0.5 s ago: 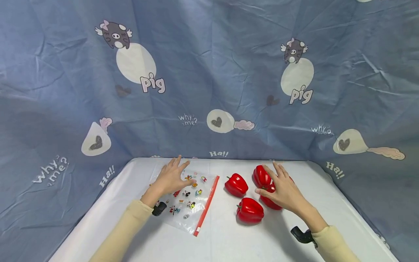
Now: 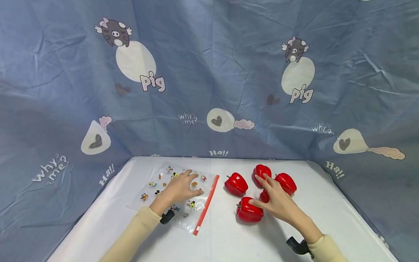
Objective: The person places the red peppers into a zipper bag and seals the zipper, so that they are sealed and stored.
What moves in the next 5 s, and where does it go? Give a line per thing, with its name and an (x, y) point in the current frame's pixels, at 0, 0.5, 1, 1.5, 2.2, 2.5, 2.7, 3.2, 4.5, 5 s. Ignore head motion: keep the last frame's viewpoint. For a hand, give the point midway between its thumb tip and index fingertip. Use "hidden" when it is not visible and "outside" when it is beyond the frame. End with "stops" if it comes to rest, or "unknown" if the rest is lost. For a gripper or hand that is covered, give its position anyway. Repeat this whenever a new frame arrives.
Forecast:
red bell pepper: (249, 210) (249, 210) (249, 210) (250, 209) (250, 209) (251, 209) (250, 208) (249, 207) (249, 201) (243, 194)
left hand: (196, 183) (201, 197) (201, 207) (199, 206) (196, 199) (195, 195) stops
right hand: (249, 189) (245, 196) (244, 201) (248, 208) (250, 208) (251, 209) (250, 208) (249, 208) (249, 201) (244, 194)

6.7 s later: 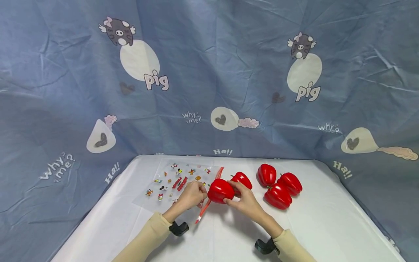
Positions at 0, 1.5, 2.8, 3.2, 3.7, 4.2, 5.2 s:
red bell pepper: (221, 191) (221, 197) (219, 197) (217, 199) (215, 201) (212, 201) (207, 200)
right hand: (221, 190) (221, 196) (220, 197) (219, 199) (217, 200) (213, 201) (207, 199)

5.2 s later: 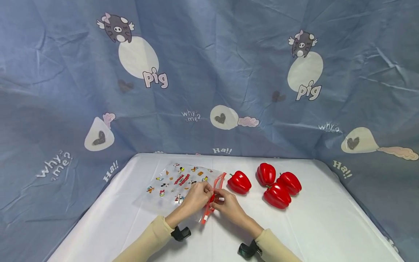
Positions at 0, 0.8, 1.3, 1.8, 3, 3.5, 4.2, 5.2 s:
right hand: (206, 198) (208, 197) (215, 195) (222, 184) (237, 172) (237, 174) (238, 176) (238, 181)

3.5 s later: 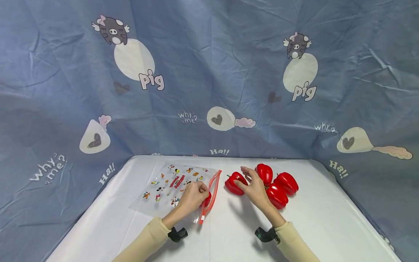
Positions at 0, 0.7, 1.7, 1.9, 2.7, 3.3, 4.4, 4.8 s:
right hand: (234, 174) (235, 177) (236, 182) (234, 183) (236, 182) (238, 179) stops

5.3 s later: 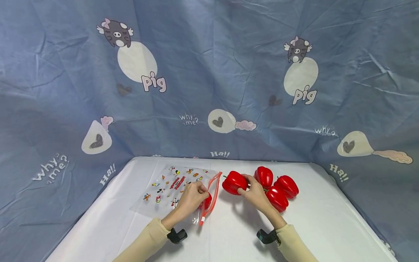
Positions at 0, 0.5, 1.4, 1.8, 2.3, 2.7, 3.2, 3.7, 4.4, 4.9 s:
red bell pepper: (202, 200) (202, 200) (202, 200) (199, 200) (190, 197) (188, 197) (187, 196) (184, 197) (181, 196) (180, 196)
red bell pepper: (235, 183) (230, 187) (224, 195) (220, 198) (216, 201) (215, 202) (213, 203) (211, 204) (208, 204) (207, 204)
left hand: (203, 194) (202, 192) (203, 192) (204, 193) (205, 196) (206, 196) (207, 197) (208, 198) (209, 201) (210, 201)
right hand: (237, 182) (231, 185) (225, 192) (221, 195) (216, 199) (217, 200) (216, 201) (213, 202) stops

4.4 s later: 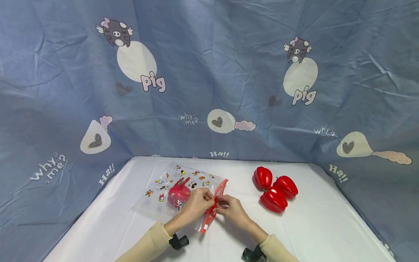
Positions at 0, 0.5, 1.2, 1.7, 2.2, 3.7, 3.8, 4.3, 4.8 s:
right hand: (210, 204) (210, 204) (215, 198) (217, 195) (222, 193) (251, 199) (253, 199) (262, 195) (269, 193)

